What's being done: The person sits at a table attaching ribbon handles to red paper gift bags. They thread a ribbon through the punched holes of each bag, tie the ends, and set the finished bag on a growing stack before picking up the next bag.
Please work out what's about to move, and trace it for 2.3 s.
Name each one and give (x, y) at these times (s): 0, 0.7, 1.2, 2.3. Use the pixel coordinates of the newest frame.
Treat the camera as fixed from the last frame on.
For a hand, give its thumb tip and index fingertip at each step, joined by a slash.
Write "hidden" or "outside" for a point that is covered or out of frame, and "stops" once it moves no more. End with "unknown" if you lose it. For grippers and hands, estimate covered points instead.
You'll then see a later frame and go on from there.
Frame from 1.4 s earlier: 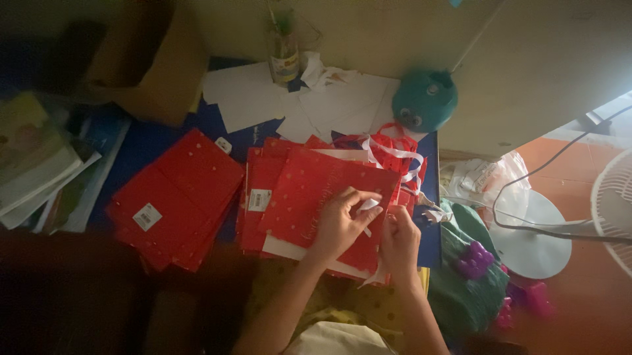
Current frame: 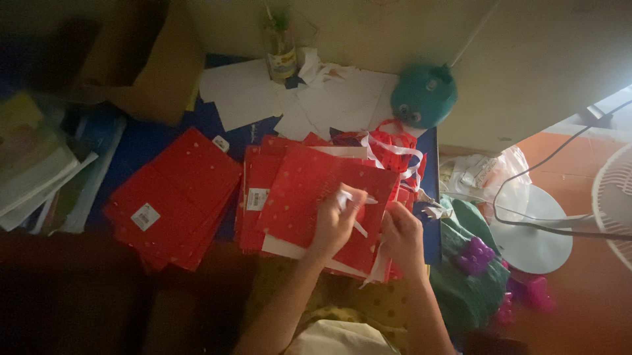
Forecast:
white ribbon: (349, 202) (357, 196) (349, 192) (356, 187)
left hand: (360, 195)/(361, 197) (382, 203)/(371, 196) (376, 205)/(367, 187) (382, 208)/(375, 203)

